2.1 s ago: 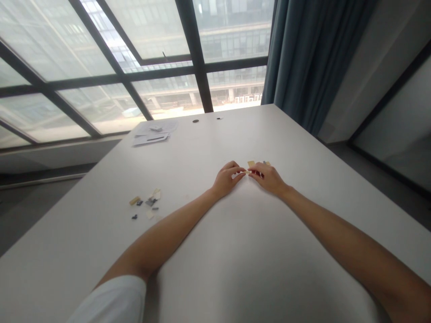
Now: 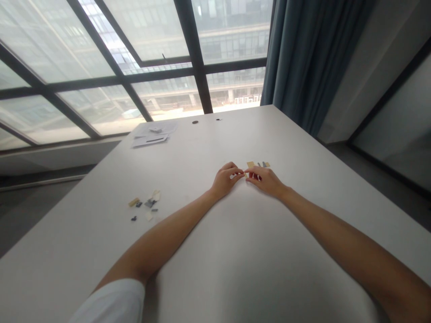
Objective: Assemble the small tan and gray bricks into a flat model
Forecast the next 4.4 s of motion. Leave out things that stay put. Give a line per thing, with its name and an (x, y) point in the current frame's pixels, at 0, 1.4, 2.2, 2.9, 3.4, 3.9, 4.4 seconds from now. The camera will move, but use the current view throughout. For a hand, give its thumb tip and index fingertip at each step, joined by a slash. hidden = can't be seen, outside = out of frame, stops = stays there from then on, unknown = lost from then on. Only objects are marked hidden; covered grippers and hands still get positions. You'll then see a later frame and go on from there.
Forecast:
small cream brick: (246, 174) (272, 162) stops
right hand: (247, 179)/(244, 174) (274, 162)/(274, 159) (276, 161)/(274, 161) (273, 162)/(272, 164) stops

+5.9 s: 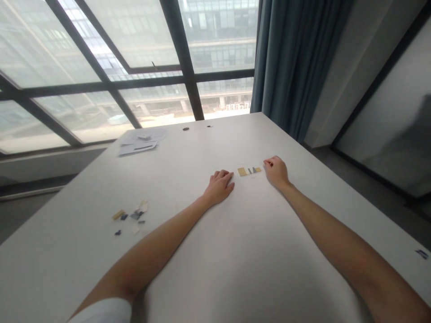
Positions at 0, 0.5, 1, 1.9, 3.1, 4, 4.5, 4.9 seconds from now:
tan rectangular brick: (118, 214) (118, 214) (118, 214) (118, 214) (118, 219) (222, 186) (232, 187) (234, 188)
left hand: (232, 184)/(234, 175) (230, 186)/(229, 189) (232, 187)/(231, 190) (230, 186)/(230, 188) (115, 227)/(128, 217) (221, 193)/(224, 185) (230, 194)/(232, 187) (232, 194)/(232, 186)
right hand: (266, 162)/(263, 163) (237, 188)/(240, 192) (237, 192)/(241, 195) (237, 193)/(242, 196) (237, 193)/(242, 195) (237, 191)/(234, 184) (238, 192)/(233, 185) (238, 192)/(237, 186)

